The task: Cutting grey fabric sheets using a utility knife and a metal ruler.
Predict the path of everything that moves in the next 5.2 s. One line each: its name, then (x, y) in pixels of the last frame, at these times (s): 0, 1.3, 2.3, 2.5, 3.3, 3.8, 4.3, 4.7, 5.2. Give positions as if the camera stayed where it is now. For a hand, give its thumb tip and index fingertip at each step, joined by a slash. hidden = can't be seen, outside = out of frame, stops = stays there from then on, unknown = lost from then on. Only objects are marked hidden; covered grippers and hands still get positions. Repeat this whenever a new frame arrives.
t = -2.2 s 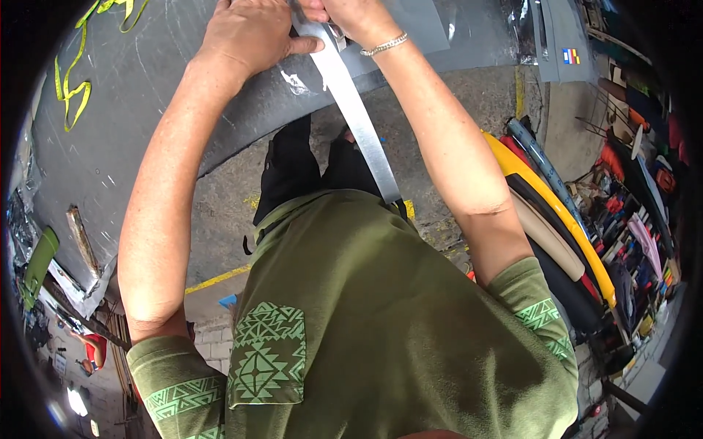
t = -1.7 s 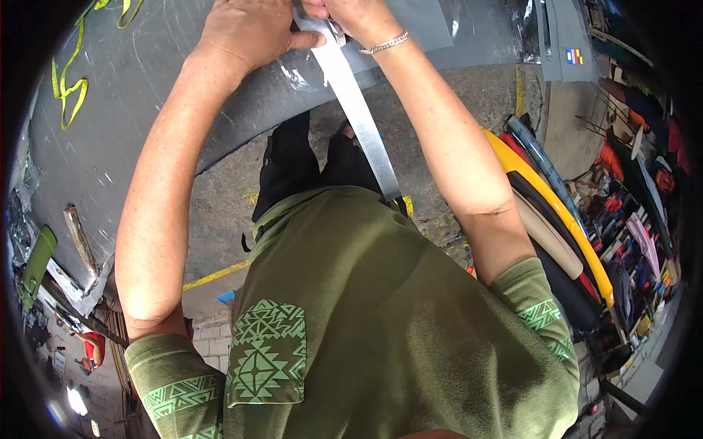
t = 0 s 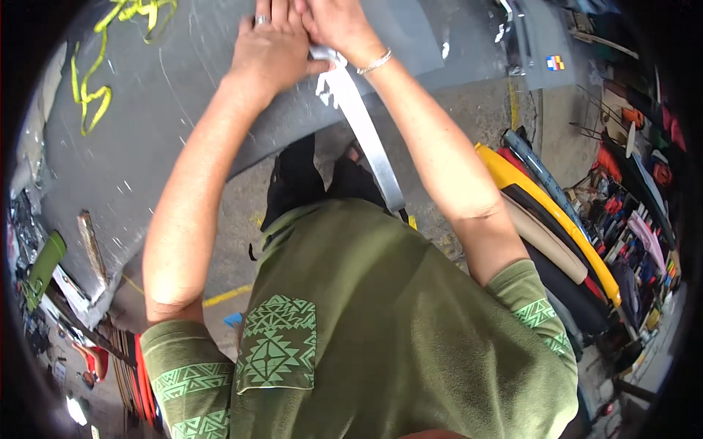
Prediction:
long metal ruler: (339, 82) (326, 76) (425, 55) (436, 66) (391, 63) (370, 72) (317, 76) (321, 77) (325, 81)
utility knife: hidden hidden (451, 188) (455, 196) (435, 176) (429, 176) (380, 161) (374, 159) (368, 146)
grey fabric sheet with flag patch: (393, 27) (393, 27) (362, 7) (371, 5) (352, 24) (375, 21) (385, 21) stops
left hand: (329, 63)/outside (324, 77)/(270, 24) (350, 64)/(337, 26) (323, 53)/(314, 16) (315, 83)/(294, 48) (309, 77)/(286, 37) (302, 61)/(278, 20) (323, 71)/(297, 20) (318, 69)/(299, 21)
right hand: outside (404, 141)/(407, 121) (444, 178)/(442, 194) (447, 185)/(444, 201) (419, 165)/(421, 176) (412, 165)/(420, 179) (369, 162)/(381, 166) (361, 158)/(375, 163) (356, 146)/(358, 143)

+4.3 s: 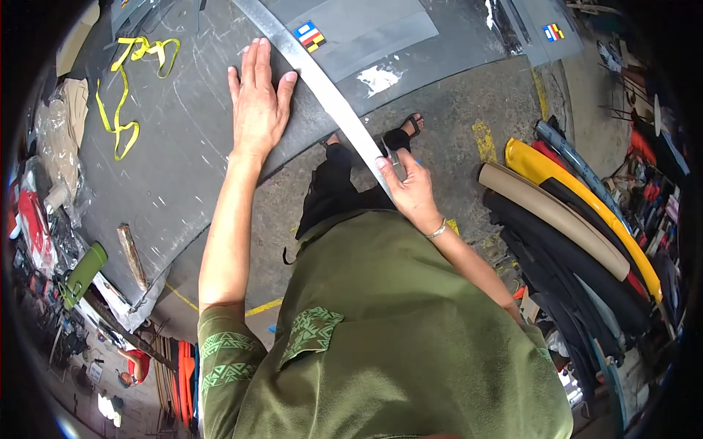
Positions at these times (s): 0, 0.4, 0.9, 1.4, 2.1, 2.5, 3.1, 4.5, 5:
utility knife: (393, 160) (387, 159) (380, 147) (377, 136) (373, 131) stops
left hand: (298, 74)/(270, 41) (321, 80)/(287, 37) (316, 79)/(290, 38) (317, 80)/(288, 40) (318, 82)/(288, 40) (320, 83)/(290, 42) (303, 72)/(290, 40) unknown
right hand: (382, 162)/(396, 166) (373, 159)/(389, 163) (366, 147)/(372, 144) (364, 133)/(374, 133) (360, 131)/(370, 127) stops

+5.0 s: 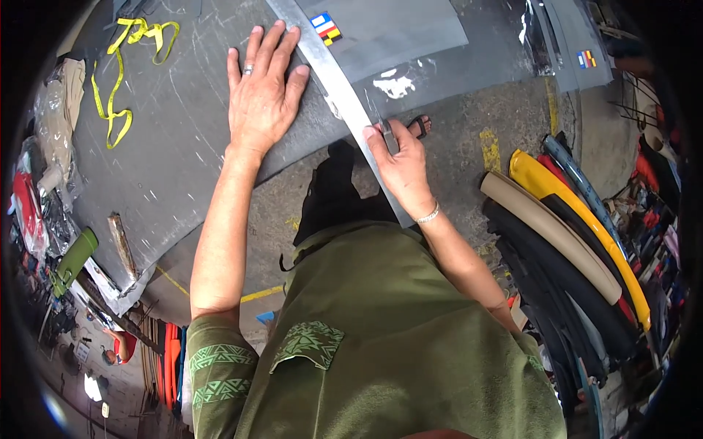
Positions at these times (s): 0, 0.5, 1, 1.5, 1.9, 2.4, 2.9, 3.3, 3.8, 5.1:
left hand: (311, 70)/(301, 31) (324, 76)/(301, 31) unknown

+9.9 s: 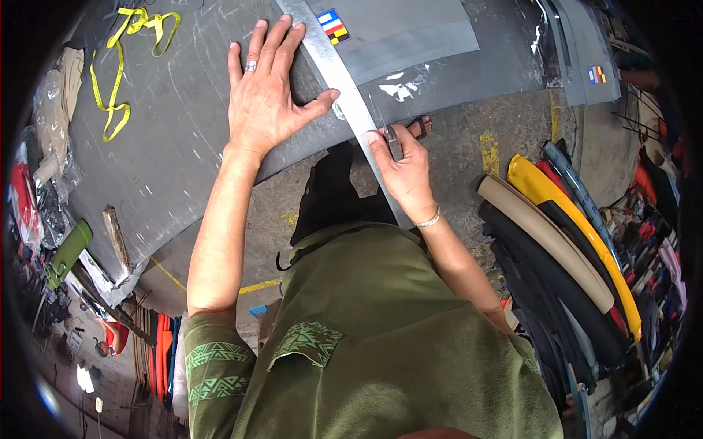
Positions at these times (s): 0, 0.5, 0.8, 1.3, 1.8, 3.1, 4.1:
utility knife: (392, 143) (393, 144) (393, 144) (394, 142) (396, 141) (373, 101) (371, 99)
right hand: (371, 138)/(383, 137) (371, 139)/(384, 138) (371, 139)/(384, 138) (372, 138)/(385, 136) (374, 138)/(390, 134) (389, 128)/(380, 87) (389, 127)/(379, 86)

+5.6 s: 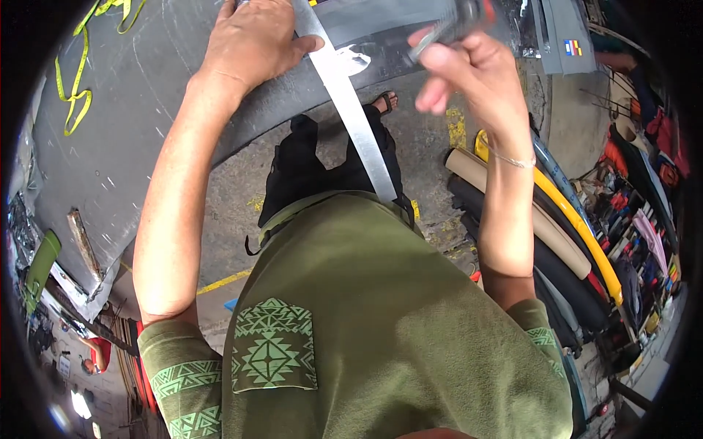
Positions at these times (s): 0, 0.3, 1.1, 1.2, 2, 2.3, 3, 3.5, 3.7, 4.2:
long metal ruler: (331, 68) (329, 67) hidden hidden (334, 72) (330, 71) (322, 69) (371, 20) (445, 17) (443, 55)
utility knife: (448, 29) (415, 23) (328, 23) (329, 24) (329, 27) (329, 26) (409, 10) (430, 122) (475, 103) (523, 77)
grey fabric sheet with flag patch: (368, 11) (368, 11) (368, 11) (368, 11) (368, 11) (368, 11) (368, 11) (368, 11) (342, 3) (275, 17)
right hand: (429, 60)/(418, 39) outside outside outside outside outside (366, 2)/outside (413, 118)/(429, 108) (457, 93)/(473, 88) (506, 76)/(516, 67)

